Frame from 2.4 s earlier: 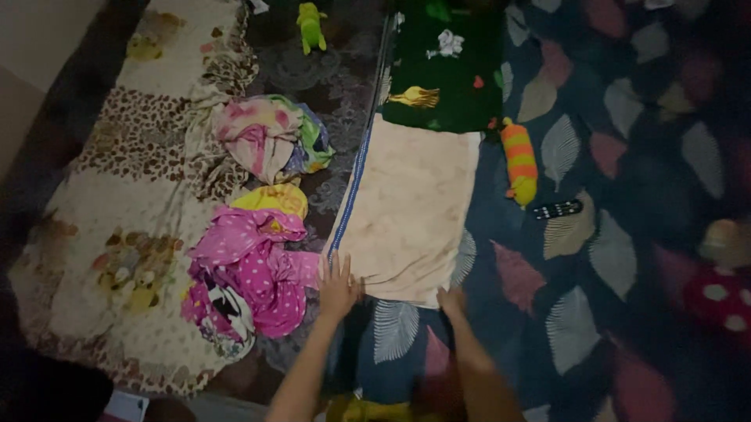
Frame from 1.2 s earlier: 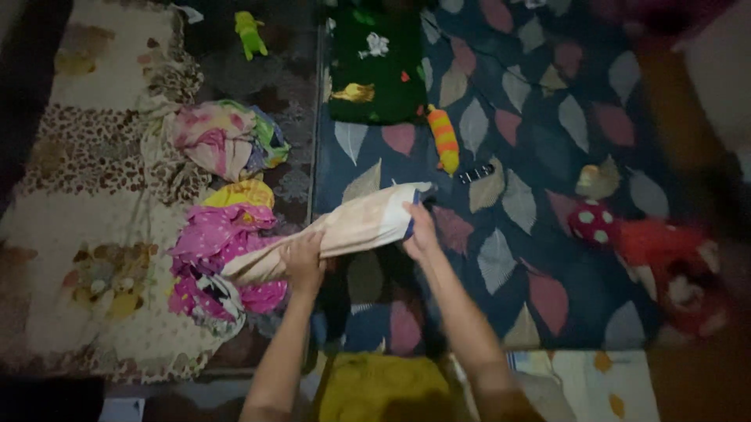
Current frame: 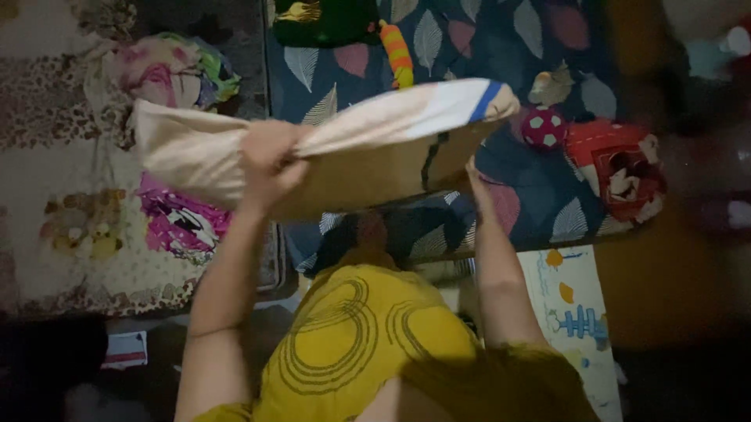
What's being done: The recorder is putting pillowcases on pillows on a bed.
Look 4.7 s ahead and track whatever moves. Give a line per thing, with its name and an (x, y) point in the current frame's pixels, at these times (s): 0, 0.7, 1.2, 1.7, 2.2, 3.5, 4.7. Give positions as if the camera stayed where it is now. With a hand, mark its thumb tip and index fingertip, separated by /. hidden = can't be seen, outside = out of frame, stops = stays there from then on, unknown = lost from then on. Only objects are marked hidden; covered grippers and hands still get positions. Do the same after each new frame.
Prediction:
beige pillowcase with blue stripes: (340, 152) (355, 139) (385, 153) (381, 145) (416, 181) (414, 184) (409, 196)
left hand: (303, 154)/(311, 131) (318, 155)/(315, 100) (342, 167)/(339, 155) (289, 158)/(280, 147) (366, 184)/(345, 140) (351, 181)/(361, 185) (357, 194)/(365, 189)
right hand: (448, 164)/(460, 147) (388, 134)/(393, 113) (503, 102)/(551, 73) (534, 85)/(517, 97) (399, 154)/(403, 168) (368, 205)/(362, 175) (414, 186)/(409, 175)

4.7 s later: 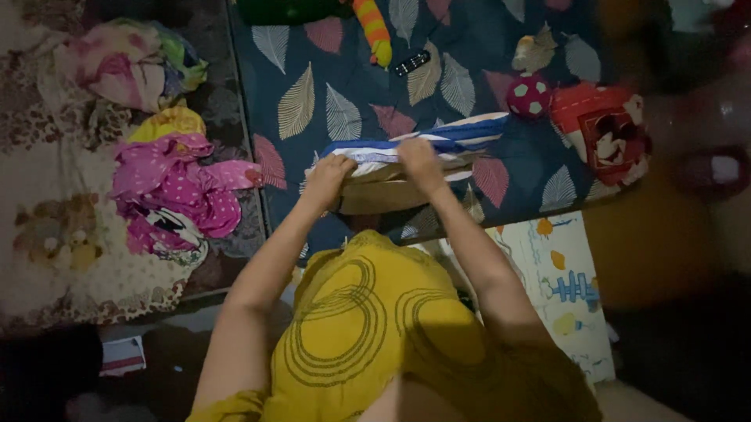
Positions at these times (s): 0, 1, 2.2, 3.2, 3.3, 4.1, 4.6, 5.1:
beige pillowcase with blue stripes: (399, 170) (383, 189) (373, 151) (333, 176) (330, 175) (313, 189) (252, 208) (326, 209)
white pillow with pink print: hidden (396, 207) (422, 166) (428, 167) (427, 164) (394, 168) (386, 143) (352, 117)
left hand: (345, 174)/(353, 168) (312, 221)/(320, 214) (305, 151)/(327, 154) (325, 165)/(334, 163) (327, 165)/(335, 163) (288, 124)/(283, 124) (304, 128)/(307, 121) (226, 99)/(223, 91)
right hand: (404, 159)/(398, 147) (462, 173)/(460, 182) (376, 183)/(366, 168) (376, 193)/(369, 181) (378, 196)/(373, 175) (400, 152)/(413, 143) (433, 130)/(444, 93) (481, 70)/(479, 81)

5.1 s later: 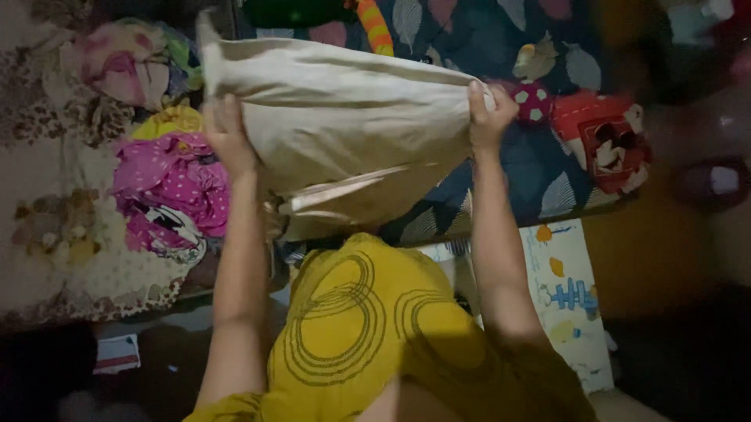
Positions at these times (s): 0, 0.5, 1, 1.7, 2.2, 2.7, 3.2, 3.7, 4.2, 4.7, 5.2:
beige pillowcase with blue stripes: (323, 211) (354, 202) (381, 194) (446, 165) (449, 171) (388, 195) (374, 202) (357, 211) (325, 199) (261, 93) (331, 186)
white pillow with pink print: (352, 123) (378, 144) (346, 149) (346, 135) (365, 123) (354, 150) (374, 170) (417, 176) (412, 182) (404, 119) (438, 154)
left hand: (232, 100)/(230, 93) (387, 139)/(370, 112) (386, 115)/(355, 106) (352, 126)/(342, 112) (378, 108)/(350, 101) (392, 146)/(394, 133) (383, 181)/(381, 158) (333, 186)/(344, 167) (309, 177)/(303, 162) (258, 94)/(255, 87) (340, 106)/(322, 50)
right hand: (475, 84)/(473, 94) (423, 78)/(433, 101) (462, 88)/(465, 88) (461, 144)/(461, 143) (457, 135)/(457, 138) (442, 142)/(428, 103) (435, 169)/(430, 154) (381, 204)/(374, 142) (383, 175)/(391, 155) (428, 160)/(449, 127) (423, 152)/(442, 129)

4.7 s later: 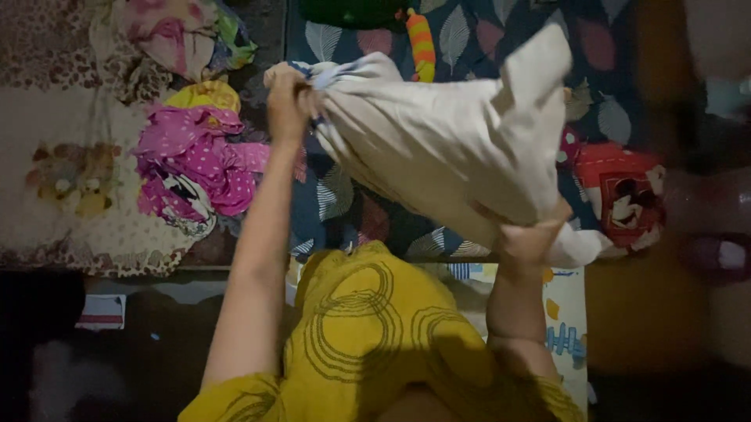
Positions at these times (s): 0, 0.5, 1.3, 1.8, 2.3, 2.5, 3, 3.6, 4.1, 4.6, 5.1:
beige pillowcase with blue stripes: (307, 84) (362, 196) (376, 240) (399, 246) (402, 242) (441, 209) (499, 165) (436, 217) (434, 237) (398, 247) (367, 233)
white pillow with pink print: (452, 147) (476, 188) (431, 225) (399, 214) (357, 185) (359, 176) (380, 174) (364, 182) (391, 196) (424, 230) (453, 225)
left hand: (304, 85)/(303, 78) (391, 121)/(386, 61) (357, 205)/(375, 189) (351, 214)/(355, 174) (380, 194)/(385, 185) (387, 174)/(384, 163) (376, 183)/(352, 164) (423, 177)/(425, 163) (435, 218)/(443, 206) (335, 214)/(342, 200) (383, 205)/(390, 194)
right hand: (466, 192)/(494, 165) (461, 183)/(486, 164) (388, 221)/(391, 193) (471, 235)/(469, 222) (426, 203)/(432, 188) (449, 197)/(448, 194) (513, 166)/(515, 162) (437, 190)/(447, 167) (462, 213)/(463, 201) (509, 244)/(517, 240) (410, 224)/(422, 189)

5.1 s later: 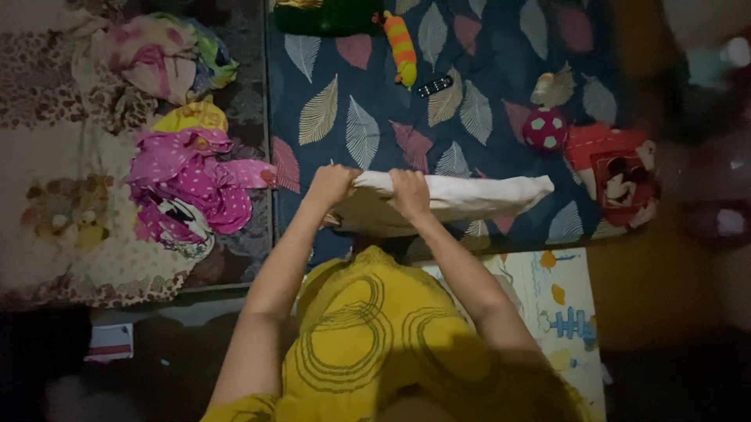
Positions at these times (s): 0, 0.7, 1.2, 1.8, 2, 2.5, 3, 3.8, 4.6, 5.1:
beige pillowcase with blue stripes: (343, 217) (282, 173) (266, 136) (249, 80) (207, 109) (249, 145) (252, 190) (181, 294) (285, 370) (325, 401)
white pillow with pink print: (428, 197) (467, 157) (424, 168) (392, 170) (381, 154) (391, 158) (387, 187) (302, 180) (327, 210) (295, 262)
left hand: (355, 187)/(360, 174) (313, 166)/(311, 138) (365, 154)/(368, 137) (218, 53)/(227, 49) (190, 71)/(185, 52) (335, 155)/(333, 129) (363, 188)/(371, 176) (154, 296)/(153, 295) (254, 384)/(249, 390) outside
right hand: (386, 202)/(392, 164) (547, 173)/(602, 142) (395, 176)/(403, 146) (412, 195)/(421, 171) (439, 195)/(453, 174) (435, 186)/(446, 160) (392, 201)/(395, 150) (363, 183)/(366, 157) (379, 203)/(372, 185) (352, 256)/(337, 247)

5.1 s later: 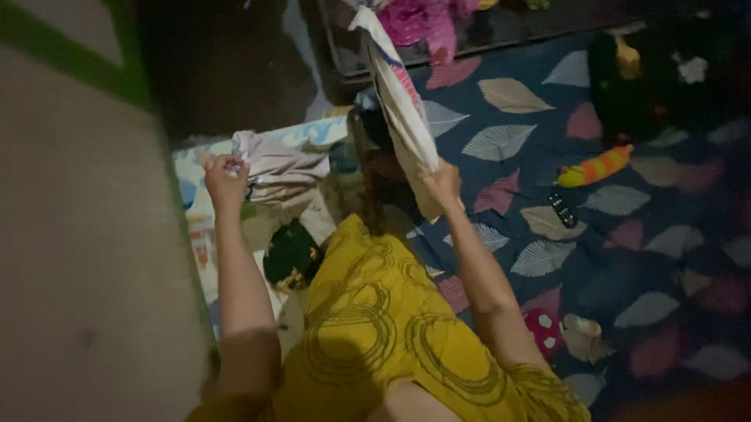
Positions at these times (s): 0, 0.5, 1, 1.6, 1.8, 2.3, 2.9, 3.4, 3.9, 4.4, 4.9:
beige pillowcase with blue stripes: (279, 170) (238, 250) (245, 255) hidden hidden hidden hidden hidden hidden hidden hidden
white pillow with pink print: (401, 117) (356, 141) (295, 212) (251, 251) (251, 251) (251, 251) hidden hidden hidden hidden hidden
left hand: (244, 163)/(236, 162) (210, 217)/(203, 212) (233, 250)/(221, 237) (298, 194)/(279, 165) (349, 167)/(335, 133) (466, 118)/(470, 79) (583, 78)/(602, 40) (622, 52)/(640, 17) (648, 29)/outside (698, 3)/outside (708, 8)/outside
right hand: (420, 170)/(425, 153) (362, 180)/(364, 163) (315, 191)/(321, 194) (457, 219)/(474, 210) (505, 228)/(534, 224) (565, 198)/(598, 201) (637, 138)/(668, 147) (642, 132)/(668, 143) (654, 108)/(678, 118) (716, 63)/outside (645, 96)/(696, 94)

